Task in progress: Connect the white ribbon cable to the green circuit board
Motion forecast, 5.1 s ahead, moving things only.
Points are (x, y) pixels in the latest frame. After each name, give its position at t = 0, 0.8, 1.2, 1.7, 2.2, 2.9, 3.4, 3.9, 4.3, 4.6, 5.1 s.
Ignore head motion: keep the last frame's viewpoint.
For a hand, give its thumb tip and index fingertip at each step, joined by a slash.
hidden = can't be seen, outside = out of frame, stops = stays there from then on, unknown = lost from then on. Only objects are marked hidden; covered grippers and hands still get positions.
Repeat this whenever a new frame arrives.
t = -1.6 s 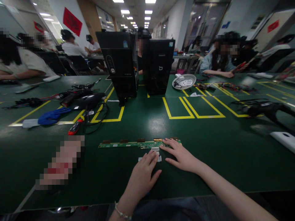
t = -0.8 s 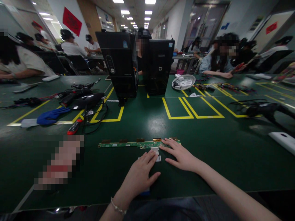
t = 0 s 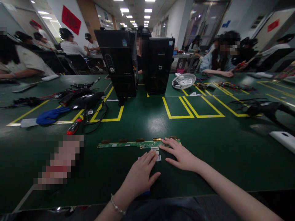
long green circuit board: (139, 144) (140, 145) (139, 144) (139, 144) (141, 144) (214, 135) (242, 130) (247, 132) stops
white ribbon cable with blue tip: (147, 165) (147, 166) (145, 168) (145, 167) (147, 168) (205, 141) (230, 136) (234, 135) (235, 136) (234, 138) (237, 146)
left hand: (159, 174)/(159, 155) (155, 167)/(160, 154) (129, 162)/(134, 155) (130, 161)/(134, 153) stops
right hand: (167, 160)/(159, 147) (167, 159)/(159, 146) (167, 156)/(160, 146) (162, 160)/(154, 155) (162, 169)/(154, 154) (219, 152)/(216, 142) (243, 146)/(247, 144) (245, 145)/(250, 143) (245, 145)/(250, 144) (245, 145)/(250, 144) (250, 146)/(252, 147)

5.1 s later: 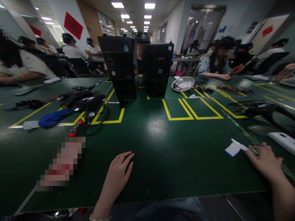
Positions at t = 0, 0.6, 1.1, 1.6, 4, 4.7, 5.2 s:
long green circuit board: (246, 133) (246, 133) (246, 133) (246, 133) hidden (149, 136) (147, 136)
white ribbon cable with blue tip: (236, 147) (220, 162) (152, 177) (145, 166) stops
right hand: (248, 147)/(251, 148) (223, 156)/(219, 151) (158, 177)/(151, 161) (152, 169)/(147, 155) unknown

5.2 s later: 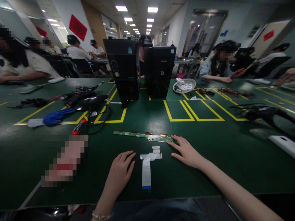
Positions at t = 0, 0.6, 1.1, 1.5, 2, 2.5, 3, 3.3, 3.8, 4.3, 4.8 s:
long green circuit board: (148, 136) (142, 141) stops
left hand: (133, 161)/(136, 153) (154, 165)/(158, 156) (159, 166)/(160, 154) (162, 167)/(161, 154) (162, 166)/(162, 153) (163, 167)/(162, 153) (163, 166)/(163, 153) stops
right hand: (172, 154)/(167, 141) (168, 159)/(162, 144) (168, 153)/(162, 143) (166, 154)/(160, 144) (166, 156)/(161, 145) (168, 157)/(161, 145) unknown

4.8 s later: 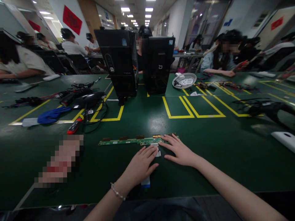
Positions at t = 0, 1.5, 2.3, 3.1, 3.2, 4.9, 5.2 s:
long green circuit board: (139, 141) (140, 141) (140, 141) (140, 141) (140, 141) (239, 132) (242, 129)
white ribbon cable with blue tip: (147, 162) (146, 164) (146, 164) (146, 164) (146, 164) (228, 137) (230, 134)
left hand: (158, 165)/(160, 151) (127, 160)/(130, 152) stops
right hand: (165, 157)/(159, 143) (170, 145)/(175, 150) (164, 151)/(163, 152) (162, 161)/(154, 149) (162, 161)/(154, 148) (248, 162)/(243, 156) (245, 151)/(247, 147)

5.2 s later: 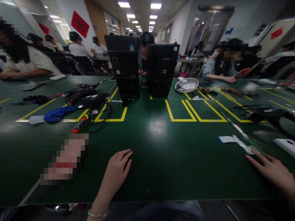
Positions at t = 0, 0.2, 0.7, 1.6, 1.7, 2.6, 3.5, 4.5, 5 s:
white ribbon cable with blue tip: (232, 139) (233, 139) (234, 138) (234, 139) (235, 140) (240, 151) (145, 170) (142, 168) (142, 168)

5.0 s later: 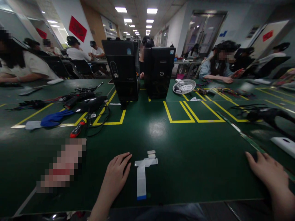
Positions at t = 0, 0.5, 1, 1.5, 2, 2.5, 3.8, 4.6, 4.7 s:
long green circuit board: (244, 136) (237, 140) (232, 138) (221, 142) (188, 137) (155, 138) (141, 142) stops
left hand: (128, 164)/(132, 155) (128, 164)/(132, 155) (128, 163)/(131, 155) (129, 164)/(131, 155) (129, 163)/(132, 155) (129, 163)/(132, 155) (129, 164)/(133, 156) (158, 169)/(159, 158) (159, 169)/(159, 157)
right hand: (247, 152)/(257, 153) (250, 170)/(248, 163) (242, 152)/(254, 155) (240, 160)/(240, 151) (202, 149)/(200, 137) (169, 146)/(166, 135) (166, 154)/(160, 144) (165, 158)/(160, 146) (165, 157)/(160, 146)

